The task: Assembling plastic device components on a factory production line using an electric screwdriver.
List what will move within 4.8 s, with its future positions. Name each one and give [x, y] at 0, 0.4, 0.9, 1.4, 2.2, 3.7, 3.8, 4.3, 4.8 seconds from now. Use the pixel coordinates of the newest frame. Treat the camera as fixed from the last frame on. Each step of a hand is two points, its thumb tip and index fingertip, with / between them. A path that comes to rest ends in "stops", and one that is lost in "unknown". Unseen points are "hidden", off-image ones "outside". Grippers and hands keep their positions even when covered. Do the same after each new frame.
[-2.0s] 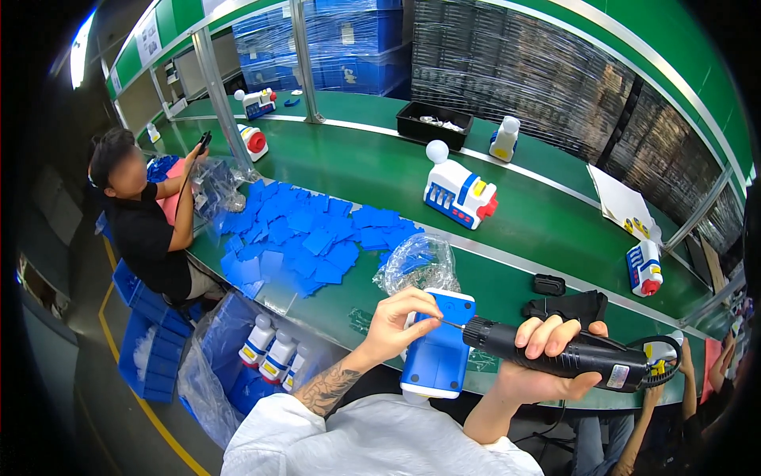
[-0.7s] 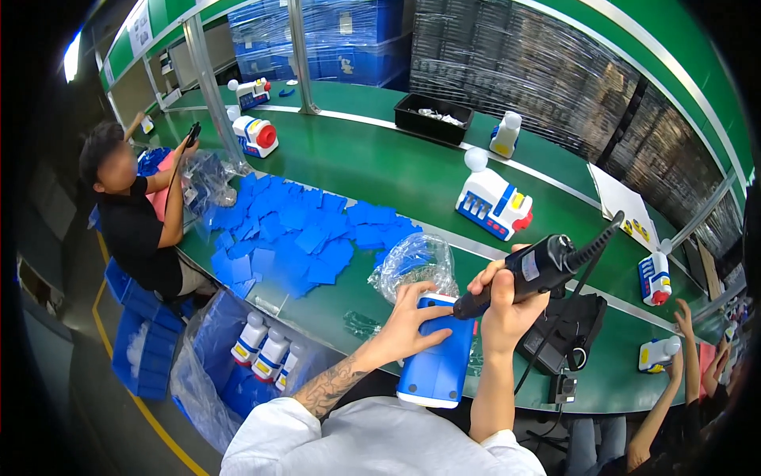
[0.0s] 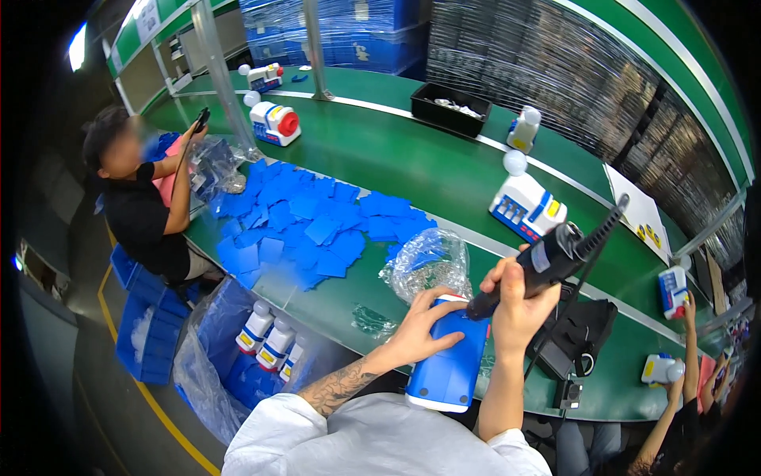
black electric screwdriver: [530, 269] [533, 287] [529, 292] [511, 321] [504, 323] stops
white and blue toy train: [449, 355] [441, 369] [443, 367] [414, 353] [512, 210] [580, 243] stops
white and blue toy train: [528, 208] [528, 208] [528, 208] [528, 208] [528, 208] [447, 367] [442, 363] [446, 361] [458, 345]
left hand: [459, 338]/[464, 304] [471, 334]/[471, 299] [467, 334]/[469, 300] [403, 335]/[389, 287] [483, 265]/[493, 211] [447, 344]/[443, 303] [414, 327]/[408, 291] [360, 285]/[367, 254] [340, 331]/[381, 324]
right hand: [512, 261]/[523, 245] [537, 266]/[532, 262] [523, 277]/[531, 255] [501, 305]/[524, 302] [517, 204]/[529, 200] [482, 347]/[493, 313] [470, 350]/[493, 314] [468, 356]/[495, 316] [467, 356]/[493, 316]

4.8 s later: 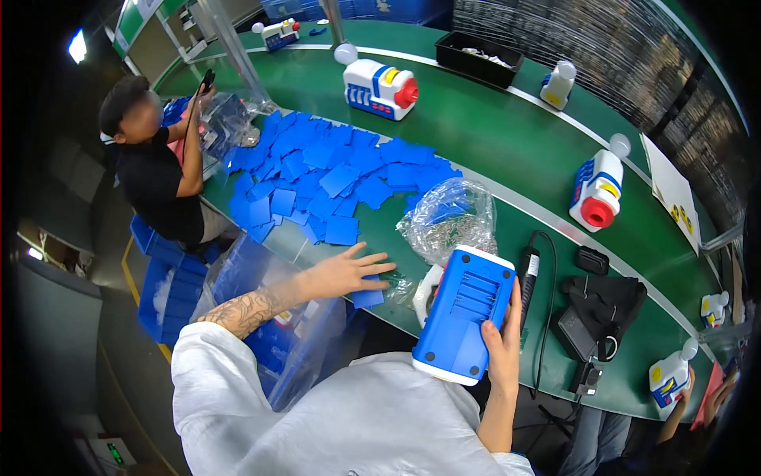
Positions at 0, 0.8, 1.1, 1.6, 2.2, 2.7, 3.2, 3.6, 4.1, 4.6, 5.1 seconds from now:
white and blue toy train: [465, 314] [459, 323] [450, 321] [445, 328] [461, 325] [454, 322] [452, 320] [458, 318] [457, 320] [466, 320] [469, 318]
blue plastic battery cover: [367, 293] [477, 303] [460, 302] [454, 312] [473, 307] [468, 307] [460, 301] [467, 301] [465, 304] [473, 305] [477, 299]
left hand: [351, 286]/[394, 280] [469, 301]/[481, 276] [461, 298]/[462, 279] [450, 290]/[442, 288] [476, 285]/[470, 277] [470, 290]/[463, 278] [466, 294]/[458, 272] [472, 290]/[464, 275] [470, 298]/[467, 277] [477, 284]/[473, 243] [459, 226]/[459, 222]
right hand: [483, 322]/[515, 279] [477, 330]/[510, 286] [475, 316]/[504, 277] [474, 319]/[494, 283] [499, 307]/[510, 279] [489, 309]/[506, 276] [487, 305]/[502, 275] [491, 305]/[506, 274] [491, 306]/[505, 277] [495, 289]/[502, 269] [541, 279]/[550, 263]

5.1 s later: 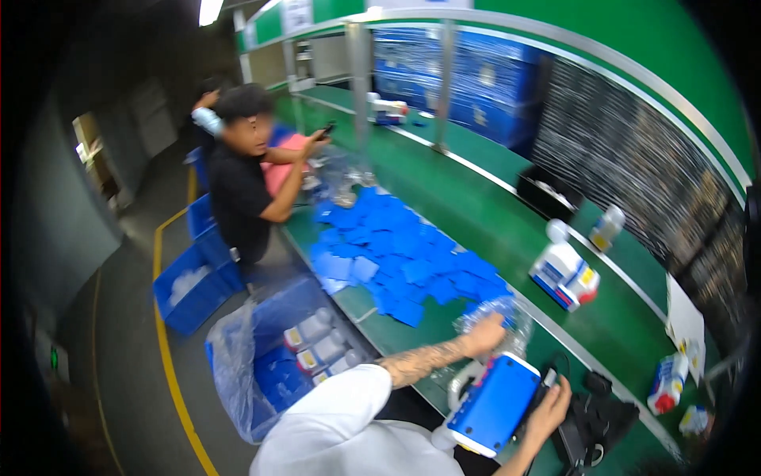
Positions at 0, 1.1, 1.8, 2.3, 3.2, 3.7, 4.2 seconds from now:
black electric screwdriver: [546, 386] [618, 458] [593, 442] [592, 438] [590, 346] [591, 354] [606, 376]
left hand: [496, 334]/[496, 331] [484, 349]/[486, 347] [496, 376]/[503, 368] [498, 387]/[507, 380] [510, 389]/[518, 365] [505, 389]/[514, 359] [495, 381]/[506, 352]
right hand: [554, 385]/[564, 375] [636, 457]/[655, 443] outside/[636, 418] [618, 464]/[632, 414] [576, 331]/[585, 324] [579, 340]/[581, 337] [610, 370]/[621, 345]

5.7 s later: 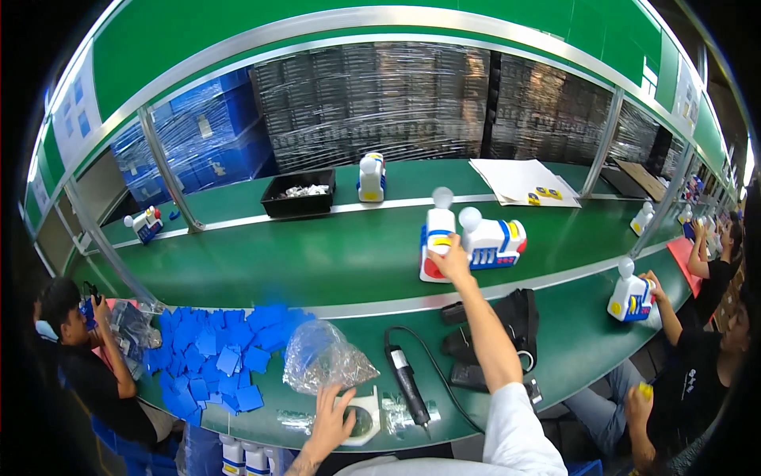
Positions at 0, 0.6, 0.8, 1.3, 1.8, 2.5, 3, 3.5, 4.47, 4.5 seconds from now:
black electric screwdriver: [407, 383] [407, 383] [407, 383] [407, 383] [407, 383] [407, 383] [407, 383] [407, 383] [505, 366] [507, 366]
white and blue toy train: [438, 244] [452, 253] stops
white and blue toy train: [495, 243] [508, 245] [512, 253] [369, 395] [384, 417] [382, 407] [370, 420] stops
blue plastic battery cover: hidden hidden hidden hidden hidden [254, 376] [353, 412] [356, 411] [365, 403] [365, 403]
left hand: [354, 413]/[354, 393] [348, 419]/[346, 406] [347, 417]/[346, 405] [316, 379]/[339, 369] [363, 411]/[331, 383] [260, 381]/[258, 375] [342, 410]/[344, 390] [343, 413]/[325, 370] [321, 353]/[320, 351] [320, 353]/[319, 351]
right hand: [431, 250]/[449, 235] [513, 258]/[504, 228] [519, 274]/[524, 242] [413, 427]/[403, 418] [396, 409]/[395, 387] [391, 403]/[396, 378] [383, 407]/[384, 386] [361, 388]/[362, 371] [504, 351]/[509, 331] [518, 347]/[522, 325]

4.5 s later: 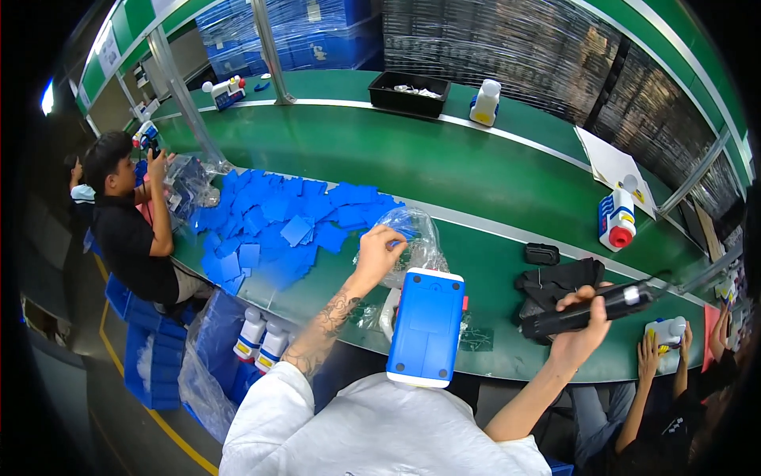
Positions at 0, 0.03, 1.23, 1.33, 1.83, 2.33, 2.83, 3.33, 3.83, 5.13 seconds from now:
black electric screwdriver: [585, 312] [589, 311] [523, 266] [508, 255] [519, 260] [517, 256] [488, 231] [482, 235] [478, 249] [476, 305]
white and blue toy train: [426, 327] [426, 327] [429, 332] [428, 332] [430, 331] [429, 333] [427, 333] [431, 336] [431, 332] [513, 177]
left hand: [404, 245]/[404, 243] [404, 244]/[404, 242] [442, 295]/[445, 269] [438, 296]/[438, 274] [436, 290]/[437, 271] [437, 294]/[444, 269] [438, 302]/[440, 264] [440, 305]/[438, 264] [443, 306]/[440, 265] [442, 259]/[458, 247]
right hand: [591, 296]/[596, 282] [606, 296]/[611, 280] [516, 263]/[525, 222] [500, 249]/[507, 217] [515, 256]/[521, 219] [519, 255]/[522, 217] [462, 225]/[483, 206] [450, 237]/[474, 219] [443, 247]/[469, 223] [533, 182]/[520, 180]

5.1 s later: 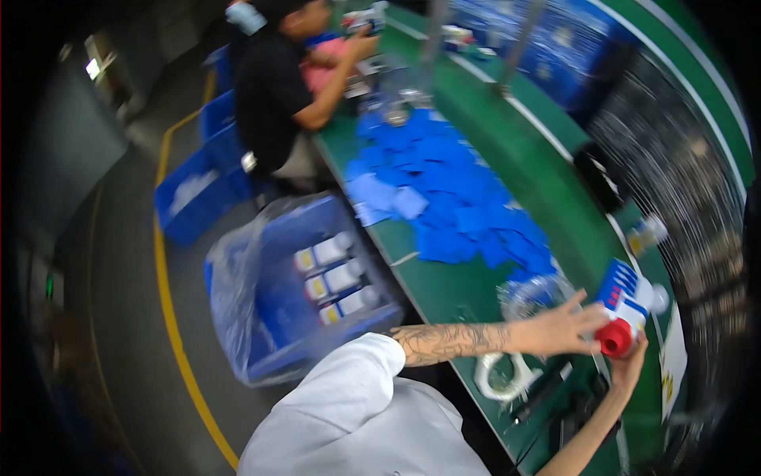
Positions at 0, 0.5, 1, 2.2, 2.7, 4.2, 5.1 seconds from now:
white and blue toy train: [623, 307] [631, 309] [625, 326] stops
white and blue toy train: [347, 306] [356, 305] [354, 312] [533, 394] [511, 380] [514, 382] [517, 384]
left hand: [572, 344]/[592, 346] [343, 309]/[344, 301] [354, 318]/[346, 304] [493, 389]/[516, 359] [479, 252]/[487, 242] [539, 367]/[548, 360] [524, 374]/[547, 336]
right hand: [644, 332]/[634, 321] [636, 314]/[649, 306] [607, 413]/[622, 404] [542, 427]/[538, 390] [513, 401]/[537, 385] [515, 401]/[535, 386] [540, 368]/[547, 355]

